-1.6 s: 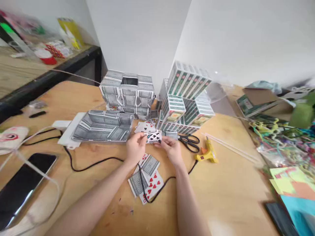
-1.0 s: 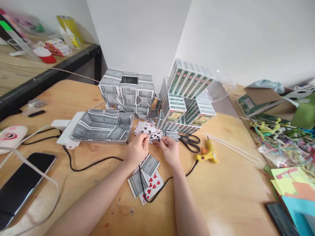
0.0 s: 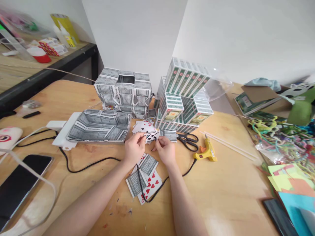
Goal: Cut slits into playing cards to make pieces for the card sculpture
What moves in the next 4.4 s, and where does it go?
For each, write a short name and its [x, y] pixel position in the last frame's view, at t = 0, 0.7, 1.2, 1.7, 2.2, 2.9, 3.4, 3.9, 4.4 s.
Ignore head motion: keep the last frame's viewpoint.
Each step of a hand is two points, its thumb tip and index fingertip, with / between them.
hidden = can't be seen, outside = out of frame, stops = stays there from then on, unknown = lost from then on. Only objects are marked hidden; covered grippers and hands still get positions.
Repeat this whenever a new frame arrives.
folded playing card piece: [152, 136] [152, 135] [154, 141] [151, 142] [152, 142] [152, 145] [150, 144] stops

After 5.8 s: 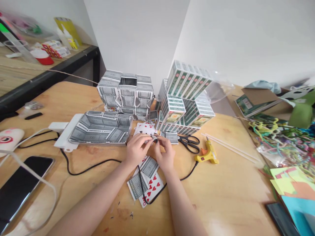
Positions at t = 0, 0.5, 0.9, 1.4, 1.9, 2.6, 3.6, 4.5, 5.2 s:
folded playing card piece: [154, 140] [156, 140] [154, 139] [155, 137] [156, 137] [149, 142] hidden [162, 143] [158, 141]
left hand: [151, 141]/[153, 141] [149, 141]/[156, 139] [148, 139]/[148, 140] [150, 139]/[149, 138] [151, 137]/[150, 134] [148, 138]/[149, 137] [148, 139]/[150, 135] [157, 151]/[159, 137] [154, 146]/[158, 134]
right hand: [157, 144]/[157, 138] [165, 140]/[161, 139] [157, 141]/[157, 138] [161, 140]/[160, 136] [160, 139]/[159, 138] [151, 152]/[153, 146] unknown

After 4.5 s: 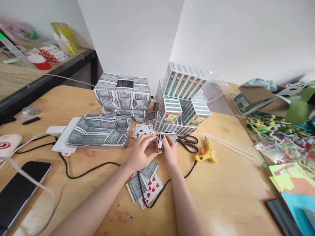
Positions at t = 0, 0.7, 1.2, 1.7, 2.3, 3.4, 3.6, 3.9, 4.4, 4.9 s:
folded playing card piece: [160, 144] [156, 142] [155, 142] [155, 142] [156, 144] [156, 143] [157, 139] [156, 140] [154, 141] [157, 141]
left hand: [156, 152]/[157, 137] [152, 147]/[156, 135] [151, 148]/[155, 135] [151, 148]/[156, 136] [153, 149]/[155, 135] [153, 149]/[156, 137] [152, 148]/[153, 134] [149, 138]/[150, 136] [153, 141]/[151, 132] [158, 148]/[156, 134]
right hand: [162, 137]/[160, 135] [157, 140]/[158, 134] [157, 141]/[158, 134] [157, 142]/[157, 134] [158, 140]/[154, 137] [157, 142]/[158, 135] [157, 143]/[162, 134] [154, 148]/[161, 135] [157, 147]/[161, 132] [161, 145]/[164, 134]

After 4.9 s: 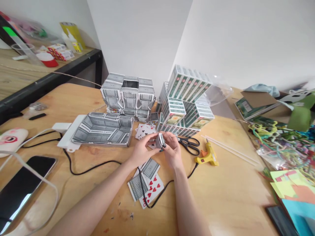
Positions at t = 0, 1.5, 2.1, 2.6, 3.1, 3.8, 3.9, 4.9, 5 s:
folded playing card piece: [160, 142] [156, 142] [154, 140] [155, 141] [154, 144] [168, 139] [168, 140] hidden hidden
five of clubs playing card: hidden hidden hidden hidden [150, 132] [152, 137] [152, 138] [162, 136] [165, 136]
left hand: [160, 149]/[159, 134] [154, 147]/[157, 135] [151, 145]/[155, 133] [152, 146]/[158, 134] [150, 139]/[150, 140] [149, 141]/[151, 135] [152, 144]/[153, 133] [158, 147]/[157, 133] [156, 145]/[154, 131]
right hand: [164, 145]/[167, 134] [160, 141]/[158, 142] [156, 146]/[156, 138] [157, 145]/[155, 141] [157, 143]/[158, 146] [175, 139]/[172, 144] [174, 139]/[171, 139] [170, 138]/[167, 145] [175, 139]/[170, 145]

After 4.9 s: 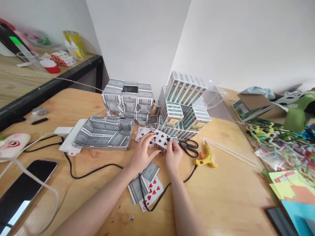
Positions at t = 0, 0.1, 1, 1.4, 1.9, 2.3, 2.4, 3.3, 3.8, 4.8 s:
five of clubs playing card: [161, 139] [164, 139] [165, 142] [162, 144] [159, 146] [154, 144] [154, 144] [154, 143] [154, 143] [158, 143]
black-suit playing card: [152, 142] [151, 140] [154, 141] [157, 142] [155, 140] [147, 138] [147, 138] [159, 139] [159, 140] [162, 140]
left hand: [157, 150]/[156, 136] [155, 148]/[153, 134] [150, 145]/[152, 136] [156, 151]/[162, 142] [154, 153]/[163, 149] [147, 142]/[145, 130] [149, 141]/[149, 138] [149, 141]/[151, 141] [149, 141]/[151, 142] [151, 142]/[154, 139]
right hand: [169, 141]/[166, 148] [173, 141]/[169, 147] [172, 141]/[167, 145] [167, 140]/[165, 148] [163, 142]/[160, 142] [159, 143]/[157, 144] [159, 144]/[158, 145] [159, 143]/[159, 144] [159, 143]/[159, 144] [162, 143]/[163, 145]

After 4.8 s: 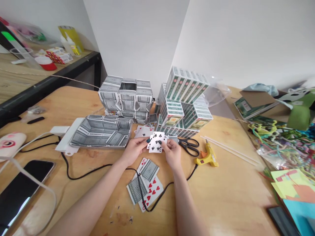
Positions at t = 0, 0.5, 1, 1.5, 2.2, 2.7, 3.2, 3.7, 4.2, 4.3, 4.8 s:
five of clubs playing card: [157, 142] [155, 143] [154, 144] [152, 144] [157, 143] [156, 144] [155, 145] [154, 146] stops
left hand: [150, 142]/[153, 138] [152, 142]/[152, 139] [152, 142]/[151, 142] [150, 140]/[149, 143] [154, 145]/[155, 142] [153, 144]/[152, 146] [150, 144]/[148, 148] [149, 144]/[147, 151] stops
right hand: [162, 142]/[162, 144] [159, 143]/[161, 145] [159, 145]/[163, 148] [157, 145]/[159, 145] [161, 144]/[163, 144] [161, 145]/[161, 144] [157, 146]/[157, 143] [156, 147]/[156, 146] stops

